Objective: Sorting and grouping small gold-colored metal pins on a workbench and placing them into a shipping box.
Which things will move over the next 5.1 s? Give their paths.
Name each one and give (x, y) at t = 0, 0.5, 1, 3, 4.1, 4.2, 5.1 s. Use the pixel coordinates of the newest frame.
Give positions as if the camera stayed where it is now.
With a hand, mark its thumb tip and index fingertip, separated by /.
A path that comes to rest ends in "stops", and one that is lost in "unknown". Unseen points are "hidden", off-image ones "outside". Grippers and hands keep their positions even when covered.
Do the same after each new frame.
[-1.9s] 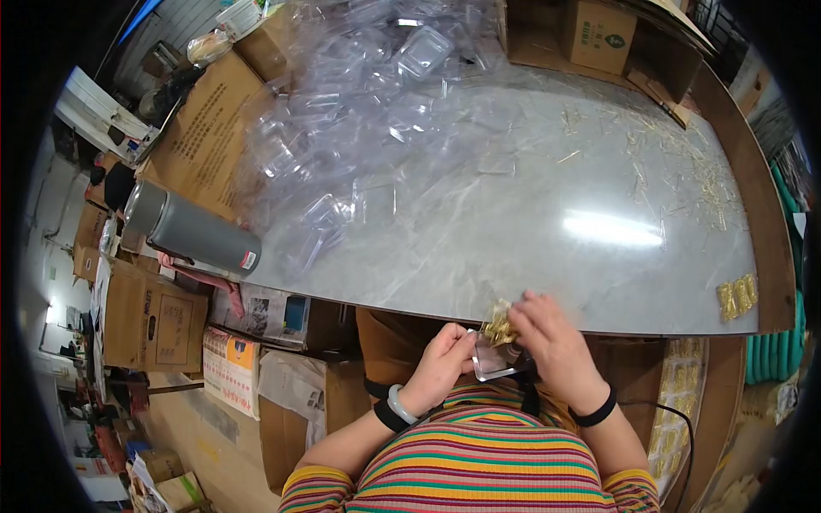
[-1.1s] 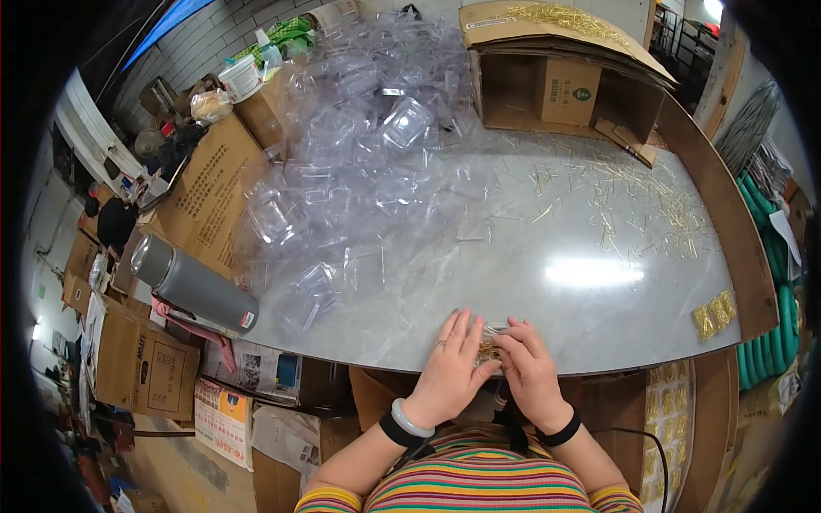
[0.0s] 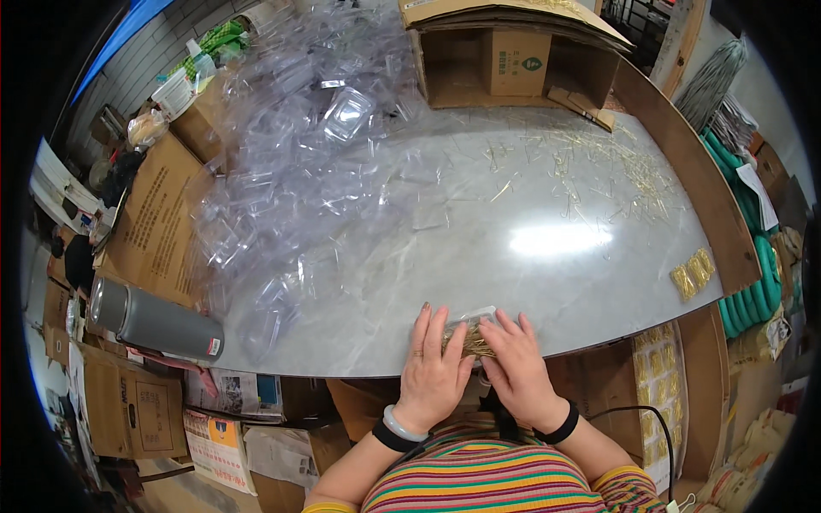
clear plastic blister tray for pins: (471, 336) (473, 331) (471, 336) (443, 337) (459, 338) stops
empty clear plastic blister tray: hidden hidden hidden hidden (447, 340) (447, 340) (349, 284)
bunch of gold pins: (472, 340) (474, 332) (472, 336) (447, 335) (465, 338) stops
left hand: (467, 355)/(462, 324) (467, 361)/(461, 328) (463, 360)/(462, 329) (453, 346)/(450, 341) (438, 342)/(448, 344) (436, 341)/(446, 343) (462, 356)/(459, 313)
right hand: (488, 359)/(486, 323) (474, 382)/(489, 329) (474, 380)/(483, 324) (476, 344)/(475, 337) (481, 347)/(482, 340) (482, 346)/(482, 340) (469, 373)/(477, 309)

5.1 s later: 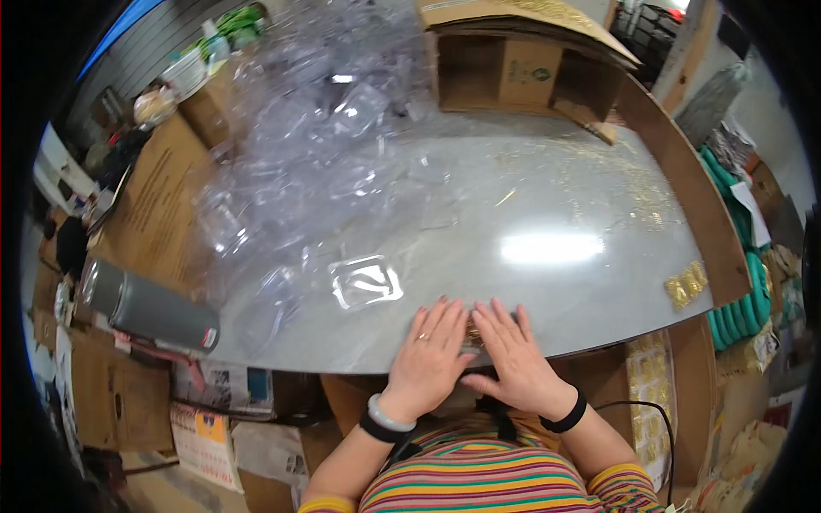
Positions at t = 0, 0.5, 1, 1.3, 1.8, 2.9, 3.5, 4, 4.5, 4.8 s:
clear plastic blister tray for pins: (472, 333) (445, 313) (434, 302) (415, 295) stops
bunch of gold pins: (472, 333) (449, 314) (438, 302) (415, 295) stops
bunch of gold pins: hidden (622, 204) (548, 260) (514, 278) (526, 293) (512, 312) (517, 319) (522, 323) (510, 327) (503, 324)
left hand: (464, 355)/(463, 313) (443, 346)/(432, 306) (429, 337)/(421, 300) (461, 367)/(471, 343) (505, 345)/(504, 305) (509, 337)/(497, 285) (509, 347)/(509, 302) (514, 349)/(519, 305) (492, 340)/(504, 307) (489, 342)/(497, 308)
right hand: (471, 372)/(483, 309) (595, 213)/(611, 196) (558, 254)/(559, 219) (535, 318)/(525, 273) (576, 303)/(566, 291) (543, 312)/(517, 293) (539, 327)/(525, 302) (530, 336)/(528, 303) (512, 345)/(520, 293) (512, 342)/(513, 302)

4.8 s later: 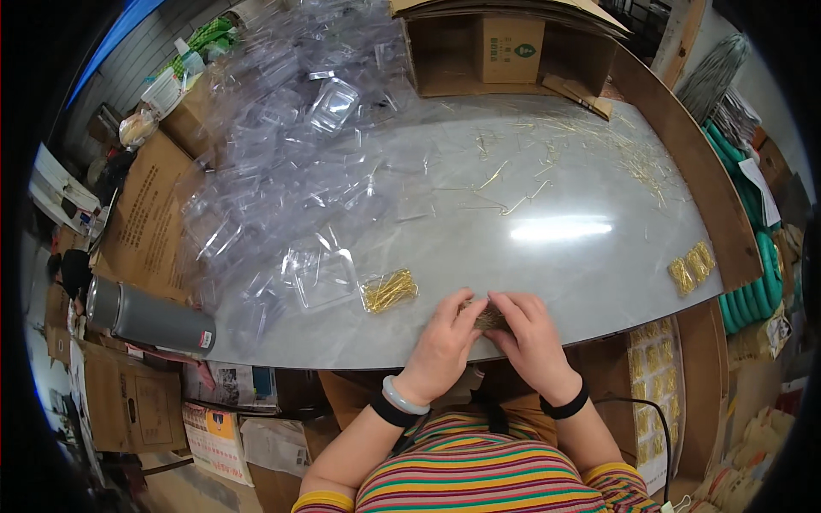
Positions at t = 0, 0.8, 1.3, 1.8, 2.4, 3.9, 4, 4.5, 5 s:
left hand: (474, 335)/(479, 300) (481, 337)/(488, 316) (485, 335)/(483, 304) (482, 342)/(487, 316) (486, 339)/(487, 310) (482, 337)/(486, 297) (482, 336)/(484, 295) (482, 338)/(488, 300) (475, 339)/(481, 299)
right hand: (499, 335)/(496, 293) (503, 147)/(482, 131) (531, 247)/(505, 225) (519, 309)/(518, 276) (477, 240)/(451, 229) (505, 337)/(496, 299) (502, 340)/(493, 296) (506, 341)/(508, 303) (498, 340)/(510, 302)

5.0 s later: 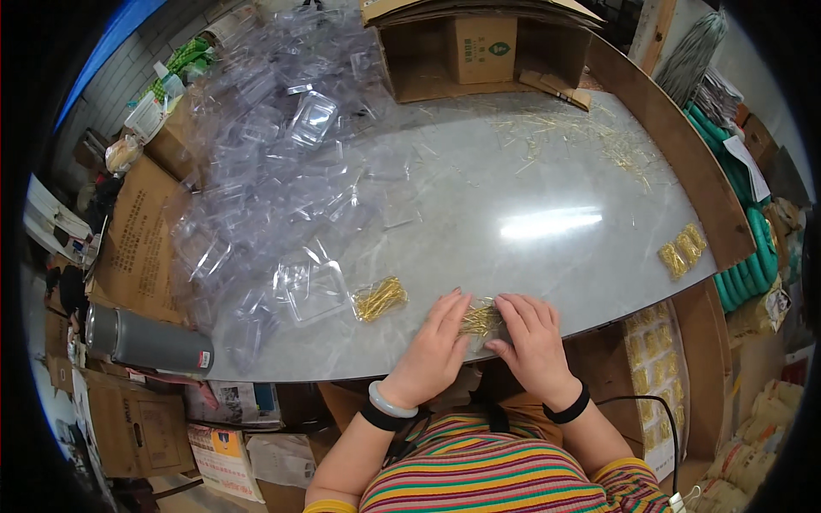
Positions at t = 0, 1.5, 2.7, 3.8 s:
bunch of gold pins: (478, 319) (462, 318) (468, 326) (456, 336)
left hand: (470, 340)/(472, 299) (450, 349)/(434, 310) (457, 342)/(455, 308) (454, 347)/(458, 310)
right hand: (493, 340)/(502, 300) (477, 341)/(476, 305) (490, 350)/(492, 312) (474, 346)/(462, 317)

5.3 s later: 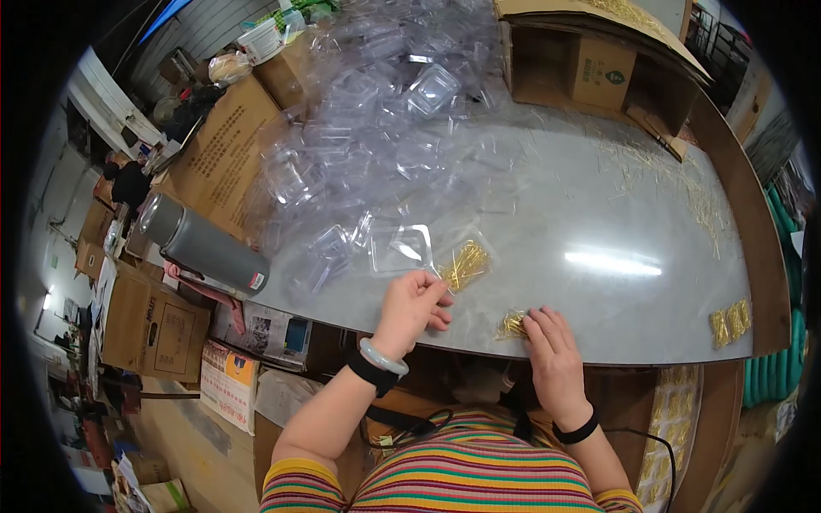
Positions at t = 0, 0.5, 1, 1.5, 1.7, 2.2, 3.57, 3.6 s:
clear plastic blister tray for pins: (463, 263) (487, 344) (486, 356) (493, 394) (496, 385) (491, 384) (510, 335) (510, 334)
bunch of gold pins: (464, 264) (486, 342) (487, 352) (493, 394) (498, 385) (489, 384) (510, 335) (510, 334)
bunch of gold pins: (513, 326) (513, 326) (513, 326) (514, 321) (508, 331) (487, 377) (512, 334) (511, 334)
left hand: (445, 280)/(447, 291) (469, 341)/(471, 350) (478, 356)/(479, 350) (477, 384)/(491, 368) (480, 376)/(493, 364) (477, 376)/(491, 358) (507, 353)/(495, 312) (507, 353)/(497, 314)
right hand: (533, 346)/(529, 320) (515, 345)/(511, 321) (499, 358)/(509, 344) (537, 338)/(533, 314) (531, 350)/(525, 325) (509, 393)/(501, 373) (526, 353)/(537, 320) (524, 354)/(537, 320)

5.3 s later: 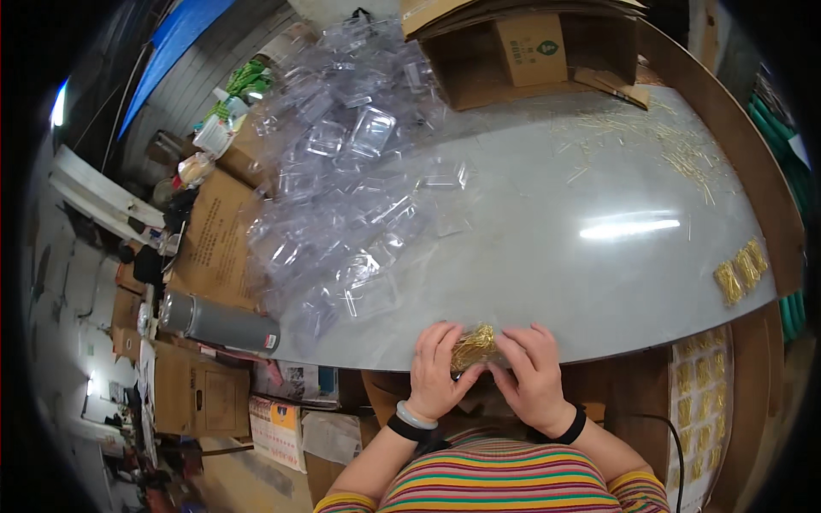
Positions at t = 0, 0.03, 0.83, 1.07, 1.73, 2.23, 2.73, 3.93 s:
clear plastic blister tray for pins: (476, 348) (475, 347) (485, 351) (487, 349) (482, 349) (485, 348) (499, 335) (502, 326)
bunch of gold pins: (475, 346) (475, 346) (485, 350) (487, 349) (482, 349) (484, 348) (499, 335) (503, 326)
bunch of gold pins: (475, 346) (475, 346) (485, 350) (487, 349) (482, 349) (484, 348) (499, 335) (503, 326)
left hand: (481, 364)/(459, 327) (481, 364)/(458, 327) (494, 372)/(473, 334) (493, 374)/(471, 338) (492, 375)/(463, 328) (445, 391)/(434, 312) (501, 360)/(485, 309) (499, 353)/(489, 310)
right hand: (497, 365)/(497, 336) (495, 364)/(495, 335) (491, 371)/(498, 328) (499, 371)/(506, 340) (493, 377)/(494, 329) (475, 367)/(479, 327) (499, 353)/(506, 297) (513, 359)/(521, 316)

